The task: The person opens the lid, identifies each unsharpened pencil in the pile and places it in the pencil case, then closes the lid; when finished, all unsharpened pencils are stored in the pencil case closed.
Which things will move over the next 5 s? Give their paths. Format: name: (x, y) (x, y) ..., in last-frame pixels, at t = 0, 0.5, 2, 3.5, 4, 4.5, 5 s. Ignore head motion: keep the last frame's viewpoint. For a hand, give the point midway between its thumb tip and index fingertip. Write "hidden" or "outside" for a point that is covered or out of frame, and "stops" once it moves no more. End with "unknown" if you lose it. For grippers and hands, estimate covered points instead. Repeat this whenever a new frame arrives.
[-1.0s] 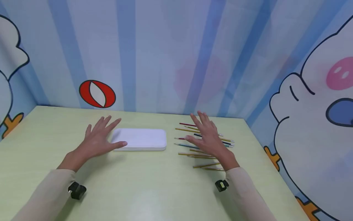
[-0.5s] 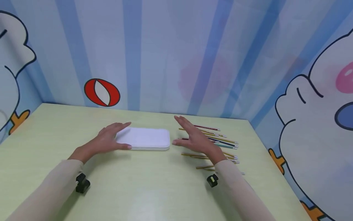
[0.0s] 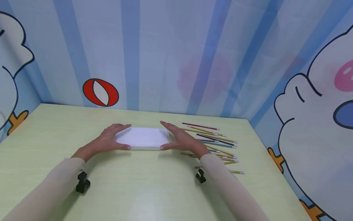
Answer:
right hand: (161, 133) (158, 136) (155, 138) (156, 138) stops

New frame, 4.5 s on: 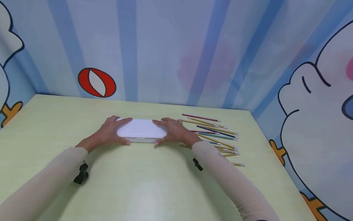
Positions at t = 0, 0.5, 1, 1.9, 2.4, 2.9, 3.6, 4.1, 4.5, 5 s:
white pencil case: (142, 130) (141, 130) (140, 130) (141, 127) (141, 124) stops
left hand: (135, 129) (133, 127) (128, 124) (125, 120) (124, 120) (125, 120) (130, 126) (129, 128) stops
right hand: (155, 130) (156, 128) (156, 120) (160, 105) (163, 101) (165, 99) stops

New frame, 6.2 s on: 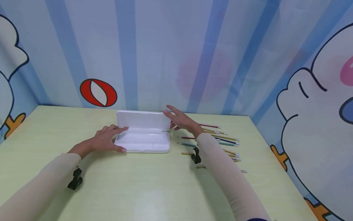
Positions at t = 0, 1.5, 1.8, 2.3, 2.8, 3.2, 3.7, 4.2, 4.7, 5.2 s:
right hand: (166, 108) (209, 115) (209, 118) (208, 121) (205, 122) (204, 123) stops

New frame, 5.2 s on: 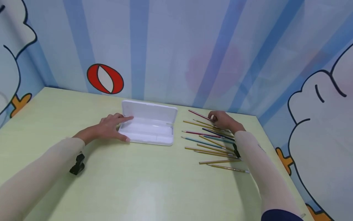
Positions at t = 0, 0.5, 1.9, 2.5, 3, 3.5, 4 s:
red unsharpened pencil: (207, 118) (207, 118) (212, 114) (208, 120) (204, 125) (195, 129) (185, 129)
right hand: (207, 120) (206, 118) (209, 114) (206, 121) (203, 126) (196, 129) (186, 130)

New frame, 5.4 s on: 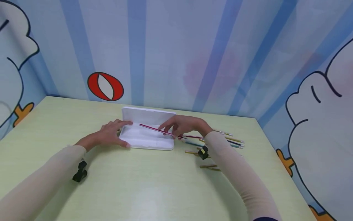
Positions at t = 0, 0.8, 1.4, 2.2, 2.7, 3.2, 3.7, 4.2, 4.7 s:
red unsharpened pencil: (163, 131) (155, 131) (150, 133) (150, 134) (148, 136) hidden hidden hidden hidden
right hand: (167, 132) (160, 130) (156, 132) (155, 132) (157, 132) (168, 131) (184, 127) (192, 123) (198, 124)

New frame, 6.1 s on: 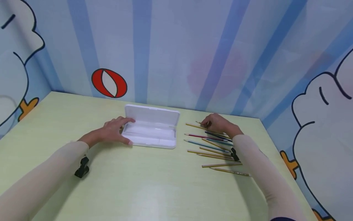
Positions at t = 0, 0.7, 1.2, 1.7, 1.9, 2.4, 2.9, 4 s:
right hand: (201, 126) (199, 126) (200, 125) (198, 126) (198, 126) (196, 124) (197, 124) (195, 130)

